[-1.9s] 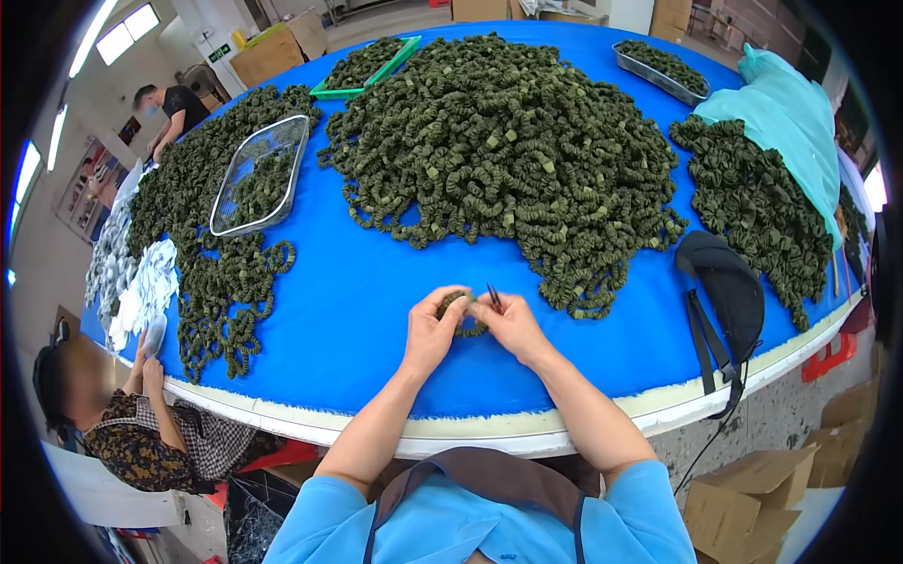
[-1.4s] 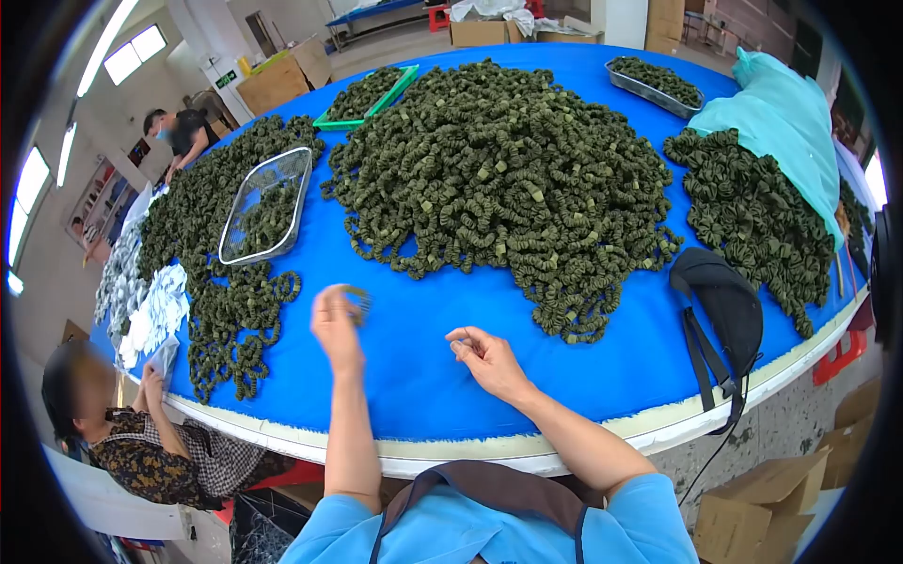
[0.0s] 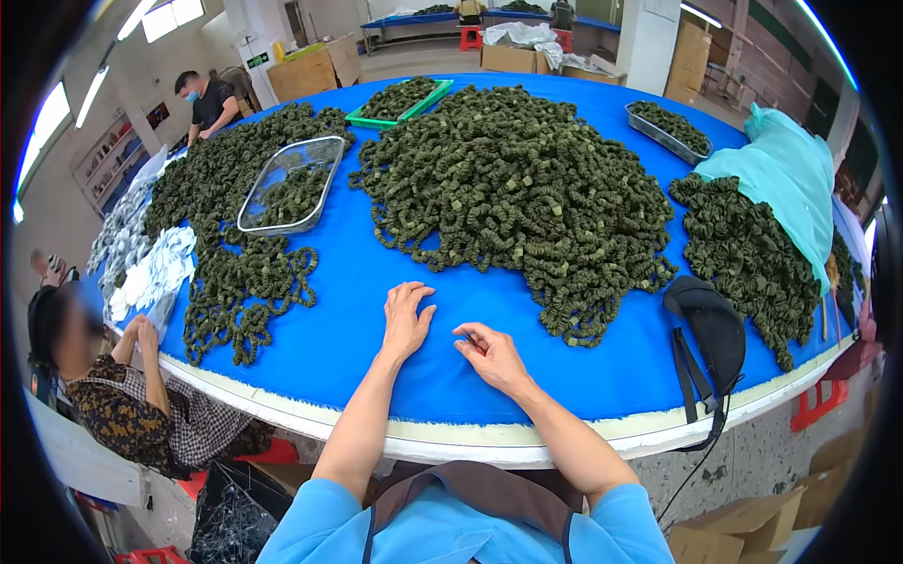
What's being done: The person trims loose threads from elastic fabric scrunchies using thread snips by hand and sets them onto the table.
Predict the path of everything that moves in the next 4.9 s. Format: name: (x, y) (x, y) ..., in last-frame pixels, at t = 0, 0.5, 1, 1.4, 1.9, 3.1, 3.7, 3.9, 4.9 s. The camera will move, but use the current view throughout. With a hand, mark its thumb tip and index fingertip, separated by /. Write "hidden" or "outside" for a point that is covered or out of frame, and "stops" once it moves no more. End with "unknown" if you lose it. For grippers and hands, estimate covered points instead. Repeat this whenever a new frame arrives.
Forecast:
red-handled thread snips: (473, 340) (496, 323) (512, 316) (540, 303) (480, 338) (487, 335) stops
olive green scrunchie: hidden hidden hidden (522, 247) (456, 354) (458, 347) (460, 352) (464, 349) (466, 347)
left hand: (433, 310)/(433, 292) (450, 294)/(453, 280) (524, 222)/(534, 212) (495, 252)/(495, 238) (452, 330)/(455, 323) (456, 337)/(458, 332) (454, 337)/(459, 338) (456, 335)/(463, 336) (457, 340)/(460, 327)
right hand: (459, 346)/(460, 334) (476, 325)/(471, 319) (495, 314)/(487, 314) (516, 299)/(510, 294) (466, 337)/(460, 345) (466, 337)/(462, 340) (461, 343)/(460, 331) stops

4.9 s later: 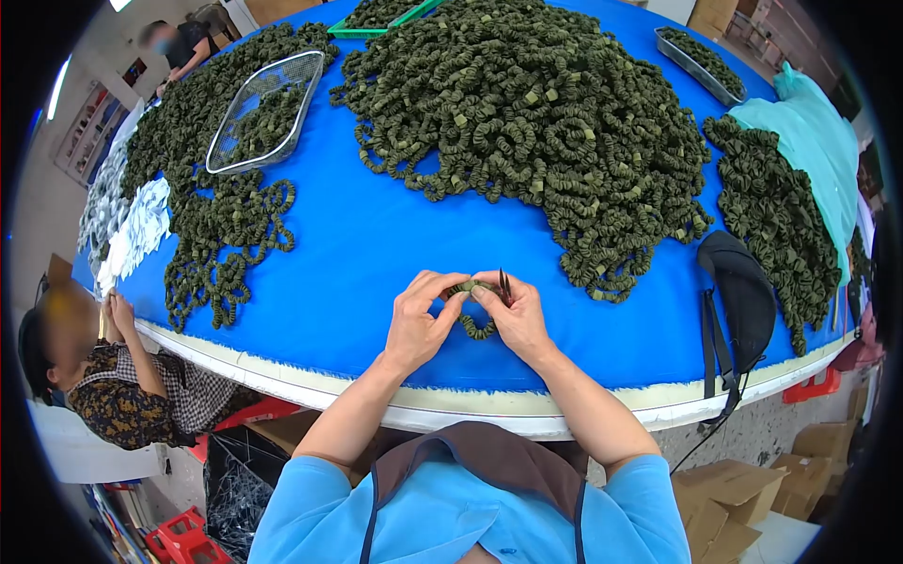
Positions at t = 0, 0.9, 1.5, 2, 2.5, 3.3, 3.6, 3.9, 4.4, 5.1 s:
red-handled thread snips: (505, 288) (504, 280) (505, 284) (500, 284) (504, 284) (489, 272) (505, 290) stops
olive green scrunchie: (474, 310) (472, 304) (476, 307) (474, 308) (468, 303) (320, 250) (329, 250) stops
left hand: (462, 297)/(466, 280) (456, 291)/(463, 282) (465, 296)/(468, 283) (462, 293)/(466, 279) (461, 292)/(464, 283) (381, 254)/(361, 224) (485, 319)/(496, 293) (511, 349)/(535, 336) (511, 331)/(532, 316) (495, 299)/(500, 282)
right hand: (474, 293)/(471, 284) (473, 290)/(470, 275) (474, 291)/(471, 279) (473, 293)/(471, 275) (475, 296)/(473, 283) (501, 285)/(499, 261) (544, 307)/(544, 289) (606, 371)/(607, 360) (652, 359)/(659, 345) (823, 359)/(836, 334)

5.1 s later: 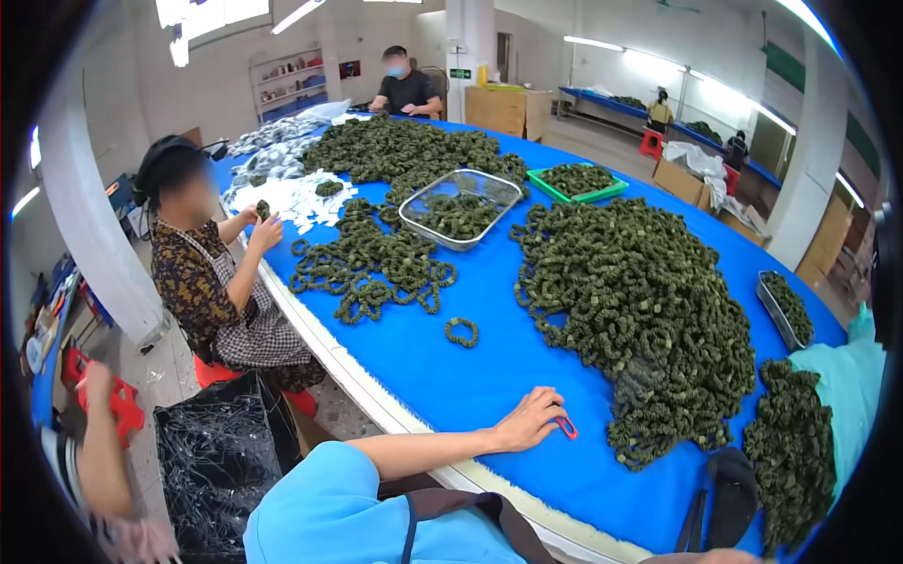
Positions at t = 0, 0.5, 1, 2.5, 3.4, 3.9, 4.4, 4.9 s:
left hand: (555, 424)/(565, 413) (555, 423)/(563, 412) (553, 423)/(563, 413) (556, 424)/(565, 415) (554, 425)/(566, 417) (552, 419)/(567, 406) (555, 398)/(570, 387) (649, 341)/(667, 334)
right hand: (769, 498)/(784, 480) (761, 466)/(765, 454) (779, 461)/(774, 460) (745, 451)/(747, 448) (724, 486)/(732, 482) (560, 420)/(561, 410) (560, 420)/(563, 408) (565, 424)/(565, 417)

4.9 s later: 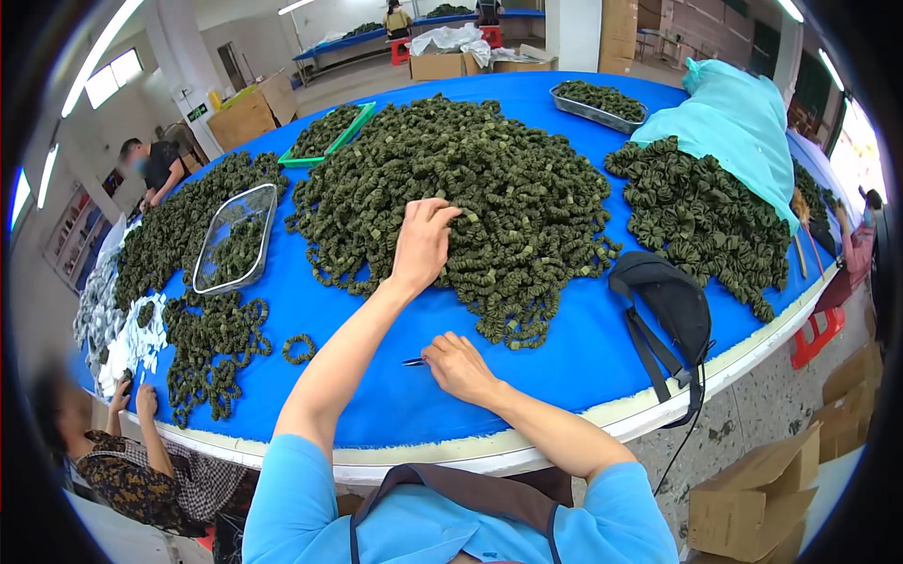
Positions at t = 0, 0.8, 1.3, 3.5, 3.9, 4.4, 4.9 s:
red-handled thread snips: (419, 361) (443, 326) (424, 332) (420, 348) (424, 345) stops
olive green scrunchie: hidden (384, 323) (391, 354) stops
left hand: (445, 232)/(457, 214) (379, 315)/(378, 303) (389, 348)/(389, 340) (394, 359)/(395, 355) (392, 355)/(394, 351) stops
right hand: (432, 361)/(427, 355) (441, 334)/(439, 327) (407, 341)/(404, 338) (408, 355)/(405, 351) stops

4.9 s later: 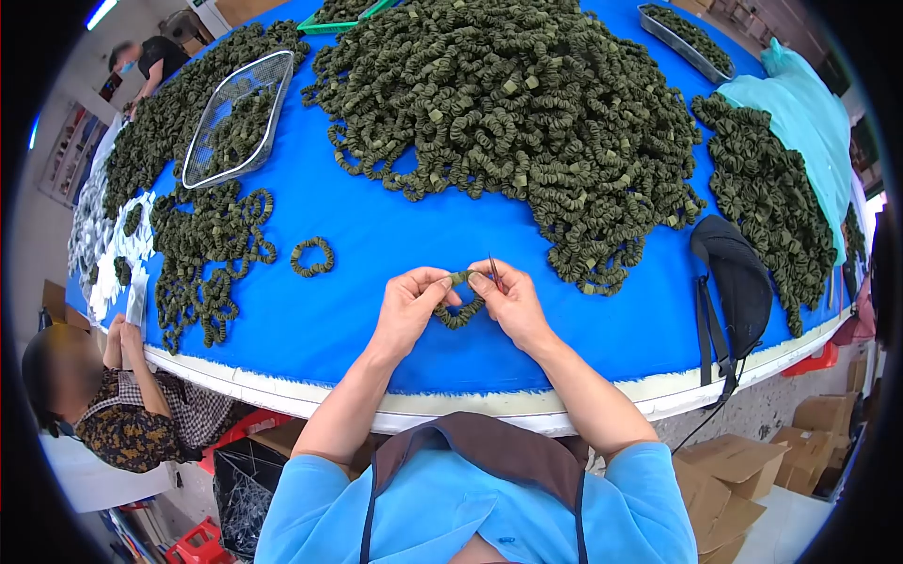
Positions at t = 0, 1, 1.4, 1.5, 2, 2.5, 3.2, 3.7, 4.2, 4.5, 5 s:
red-handled thread snips: (495, 274) (523, 257) (513, 254) (519, 252) (495, 260) (488, 275) (505, 264) (510, 268) (501, 278) (488, 284) (495, 278)
olive green scrunchie: (457, 299) (482, 278) (461, 267) (465, 276) (452, 278) (259, 266) (270, 276) stops
olive green scrunchie: hidden hidden hidden hidden hidden hidden (428, 230) (474, 294) (472, 297) (465, 304) (468, 296)
left hand: (448, 281)/(456, 279) (466, 293)/(466, 258) (436, 272)/(441, 241) (431, 278)/(440, 247) (431, 269)/(432, 246) (260, 260)/(248, 245) (425, 243)/(429, 223) (450, 280)/(453, 255) (449, 282)/(446, 243) (459, 299)/(460, 263) (461, 276)/(460, 251)
right hand: (470, 282)/(467, 279) (493, 257)/(486, 261) (492, 253)/(479, 257) (501, 249)/(489, 255) (478, 263)/(464, 272) (467, 278)/(451, 286) (482, 267)/(465, 273) (480, 280)/(470, 274) (476, 286)/(474, 285) (472, 289)/(468, 286) (478, 285)/(473, 280)

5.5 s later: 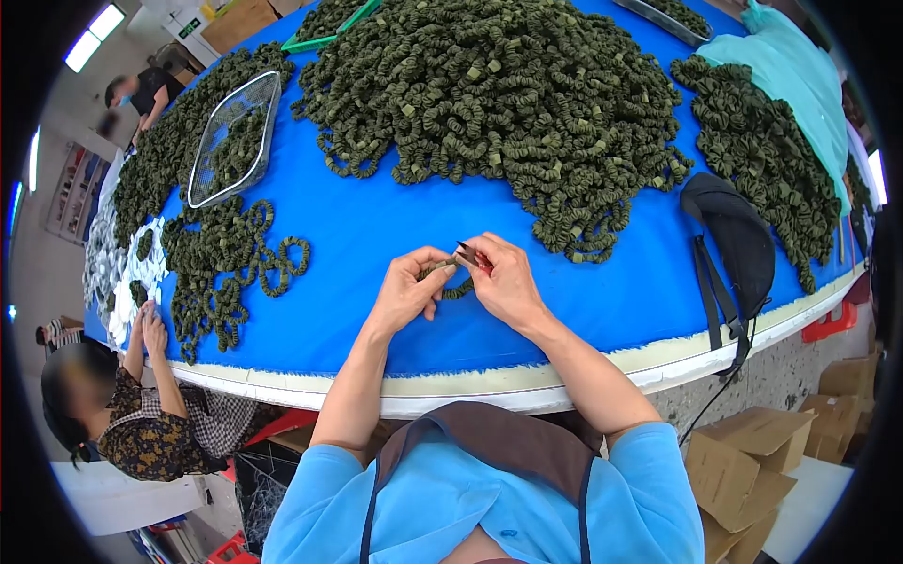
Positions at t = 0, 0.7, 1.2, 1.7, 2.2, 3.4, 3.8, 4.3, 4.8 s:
red-handled thread snips: (473, 257) (477, 250) (483, 244) (486, 251) (493, 243) (480, 253) (464, 260) (478, 257) (463, 258)
olive green scrunchie: (450, 279) (459, 283) (459, 279) (458, 277) (455, 279) (435, 272) (422, 276) (435, 280) (432, 276)
left hand: (452, 272)/(454, 264) (445, 269)/(456, 272) (441, 262)/(454, 268) (448, 255)/(449, 247) (443, 265)/(444, 254) (410, 240)/(420, 243) (405, 237)/(416, 240) (415, 247)/(422, 244) (404, 252)/(410, 249)
right hand: (463, 259)/(463, 258) (468, 255)/(470, 257) (469, 250)/(469, 253) (466, 254)/(462, 254) (465, 255)/(461, 256) (453, 267)/(453, 277) (444, 275)/(439, 282) (447, 272)/(445, 251) (447, 272)/(453, 247)

